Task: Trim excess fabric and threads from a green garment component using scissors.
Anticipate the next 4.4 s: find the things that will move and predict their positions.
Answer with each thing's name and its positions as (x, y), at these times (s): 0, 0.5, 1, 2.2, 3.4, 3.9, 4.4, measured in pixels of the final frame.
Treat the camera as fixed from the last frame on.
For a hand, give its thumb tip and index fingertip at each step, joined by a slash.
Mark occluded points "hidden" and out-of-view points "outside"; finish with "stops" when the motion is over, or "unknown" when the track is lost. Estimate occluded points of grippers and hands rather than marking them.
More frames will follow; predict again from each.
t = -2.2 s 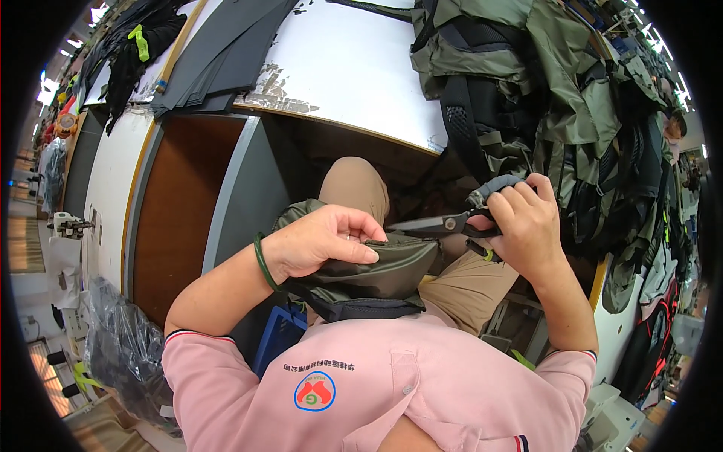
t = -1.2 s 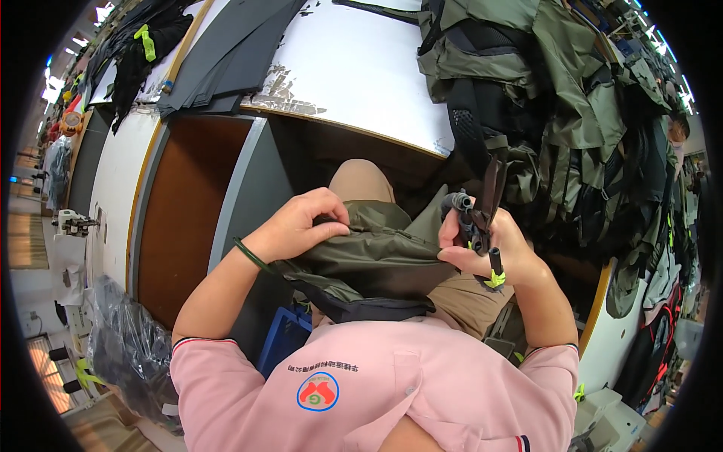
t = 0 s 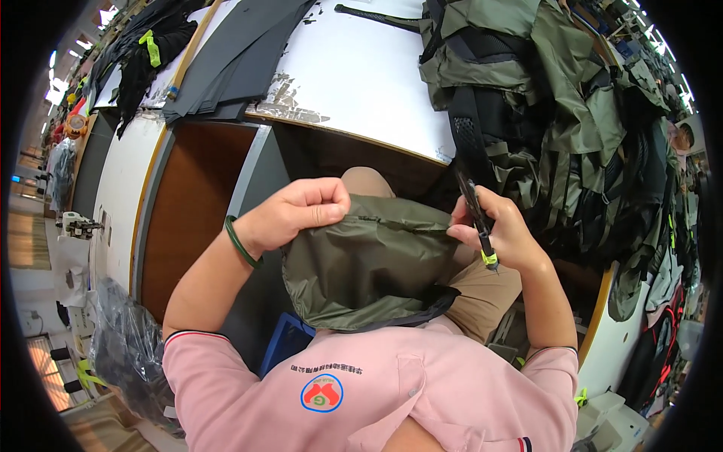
black scissors with wrapped handle and neon tag: (474, 210) (426, 219) (451, 243) (457, 235) (474, 247) (449, 242) (590, 127)
olive green fabric component with black trim: (367, 262) (375, 267) (385, 245) (396, 269) (397, 239) (372, 272) hidden
olive green fabric component with black mesh strap: (578, 90) (578, 90) (578, 90) (578, 90) (578, 90) (578, 90) (609, 104)
left hand: (345, 211)/(341, 219) (368, 269)/(366, 251) (357, 259)/(359, 259) (375, 272)/(388, 255) (361, 253)/(355, 261) (306, 297)/(310, 296) (275, 329)/(275, 324)
right hand: (453, 235)/(465, 218) (398, 260)/(406, 238) (454, 250)/(477, 224) (431, 267)/(450, 239) (437, 264)/(445, 250) (421, 267)/(436, 249) (579, 138)/(595, 139)

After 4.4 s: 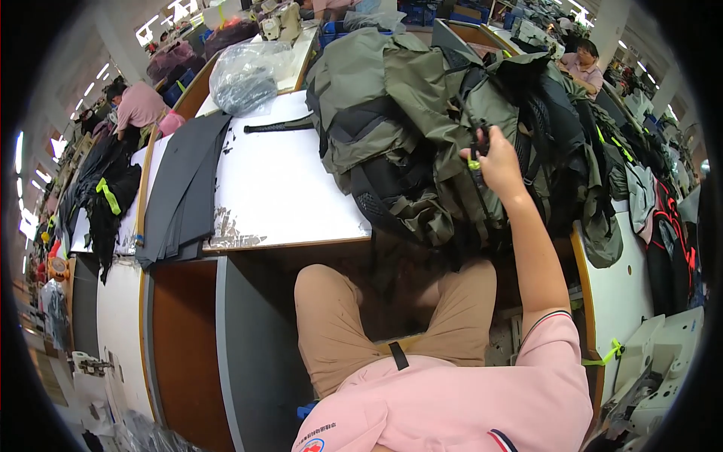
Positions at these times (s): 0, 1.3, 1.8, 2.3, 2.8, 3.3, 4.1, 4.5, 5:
black scissors with wrapped handle and neon tag: (476, 136) (462, 263) (372, 192) (386, 312) (396, 303) (382, 319) (432, 307) (428, 315) (382, 331)
olive green fabric component with black mesh strap: (463, 113) (439, 180) (305, 300) (312, 340) (314, 340) (317, 332) (327, 330) stops
left hand: (292, 421)/(292, 418) (383, 169)/(405, 167) (279, 356)/(295, 346) (304, 361)/(327, 352) (344, 338)/(341, 332) (356, 337)/(356, 331) (355, 341)/(356, 339) (355, 342)/(356, 341) (363, 344)/(360, 338)
right hand: (471, 152)/(485, 143) (423, 301)/(436, 276) (349, 218)/(361, 204) (382, 331)/(379, 320) (372, 327)/(378, 311) (379, 331)/(383, 312) (450, 318)/(448, 285) (449, 320)/(451, 290) (388, 339)/(396, 319)

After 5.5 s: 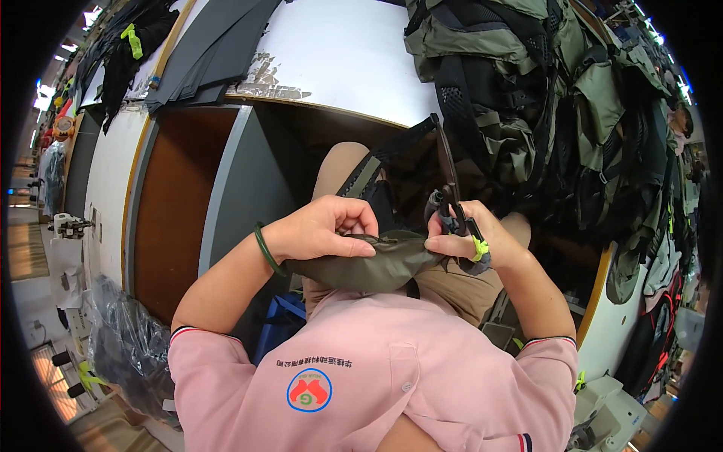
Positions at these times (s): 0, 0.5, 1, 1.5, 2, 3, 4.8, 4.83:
black scissors with wrapped handle and neon tag: (452, 203) (450, 233) (443, 236) (434, 201) (443, 211) (456, 259) (480, 230) (476, 235)
olive green fabric component with black mesh strap: (367, 258) (366, 258) (364, 260) (367, 267) (360, 239) (367, 235) stops
left hand: (372, 253)/(371, 246) (377, 246)/(380, 238) (377, 252)/(381, 243) (383, 269)/(385, 252) (379, 254)/(373, 247) (358, 273)/(353, 275) (362, 268)/(360, 267) (362, 268)/(360, 267)
right hand: (428, 246)/(438, 243) (468, 258)/(487, 227) (465, 252)/(484, 230) (416, 250)/(422, 230) (412, 255)/(422, 236) (481, 255)/(489, 241) (467, 251)/(484, 231) (474, 250)/(492, 230)

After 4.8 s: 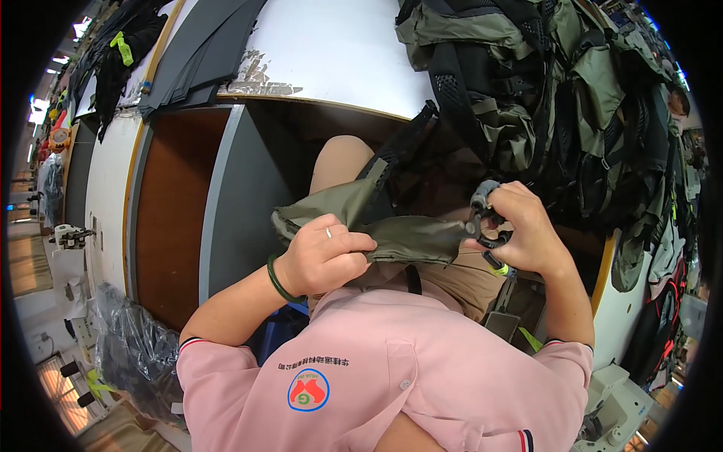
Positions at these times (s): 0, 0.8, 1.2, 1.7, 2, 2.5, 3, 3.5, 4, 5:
black scissors with wrapped handle and neon tag: (477, 226) (451, 244) (484, 218) (449, 239) (459, 237) (450, 244) (431, 247) (434, 250) (397, 240) (447, 205)
olive green fabric component with black mesh strap: (361, 226) (363, 226) (367, 226) (364, 223) (377, 247) (378, 250) (383, 262) (390, 263) (382, 272) (381, 262)
left hand: (360, 264)/(358, 263) (364, 263)/(359, 263) (364, 264)/(354, 267) (371, 257)/(365, 258) (352, 249)/(347, 238) (344, 267)/(343, 261) (365, 274)/(374, 264) (365, 283)/(372, 270) (384, 276)/(375, 266) (360, 264)/(355, 245)
right hand: (475, 241)/(493, 220) (475, 242)/(488, 228) (462, 257)/(485, 227) (433, 266)/(442, 232) (442, 261)/(450, 240) (445, 265)/(460, 233) (452, 268)/(470, 231) (454, 271)/(474, 240) (390, 276)/(396, 245) (414, 251)/(428, 232)

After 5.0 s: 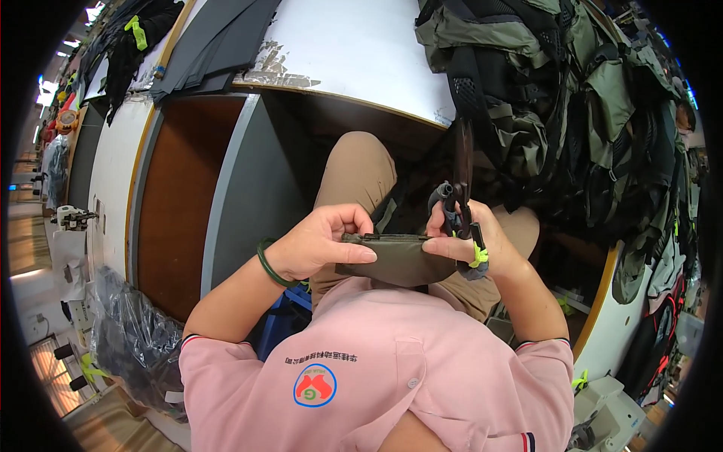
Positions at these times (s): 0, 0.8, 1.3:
black scissors with wrapped handle and neon tag: (461, 206) (438, 233) (434, 238)
left hand: (372, 259)/(367, 239) (380, 260)/(377, 244) (384, 264)/(381, 247)
right hand: (426, 249)/(441, 231) (456, 258)/(478, 224) (452, 262)/(472, 228)

